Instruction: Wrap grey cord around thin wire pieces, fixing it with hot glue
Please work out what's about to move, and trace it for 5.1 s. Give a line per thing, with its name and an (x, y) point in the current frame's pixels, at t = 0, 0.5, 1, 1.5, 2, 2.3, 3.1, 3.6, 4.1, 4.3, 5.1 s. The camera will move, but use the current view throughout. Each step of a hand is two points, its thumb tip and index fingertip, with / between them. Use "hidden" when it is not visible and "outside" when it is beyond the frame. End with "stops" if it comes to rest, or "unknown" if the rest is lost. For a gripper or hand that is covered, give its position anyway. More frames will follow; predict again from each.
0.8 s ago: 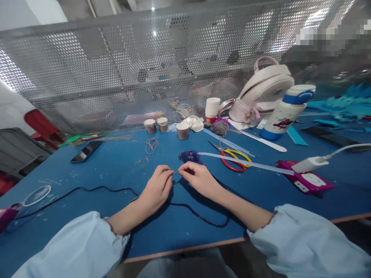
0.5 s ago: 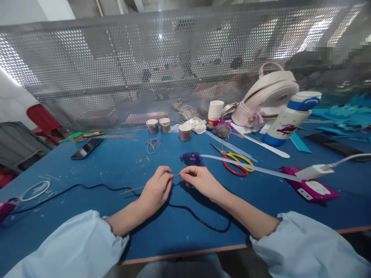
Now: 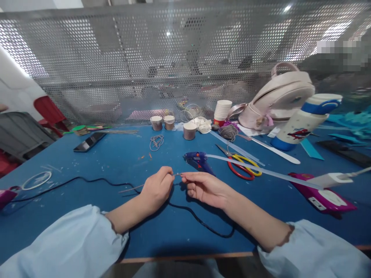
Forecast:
thin wire wrapped with grey cord: (151, 183) (176, 174) (173, 176) (168, 168) (147, 182) (148, 172) (143, 179) (143, 179) (143, 171) (143, 170) (142, 160)
left hand: (171, 178)/(173, 181) (173, 178)/(174, 181) (170, 178)/(171, 181) (165, 170)/(167, 174) (172, 178)/(176, 178) (167, 173)/(170, 171) (145, 122)/(140, 127) (146, 155)/(149, 154) (143, 164)/(145, 166) (139, 163)/(141, 165) (145, 188)/(147, 173)
right hand: (184, 177)/(181, 175) (184, 173)/(187, 177) (179, 181)/(175, 176) (183, 178)/(186, 183) (182, 177)/(181, 176) (185, 176)/(184, 173) (156, 125)/(160, 124) (152, 168)/(156, 165) (155, 167)/(156, 167) (157, 168)/(158, 167) (204, 189)/(199, 189)

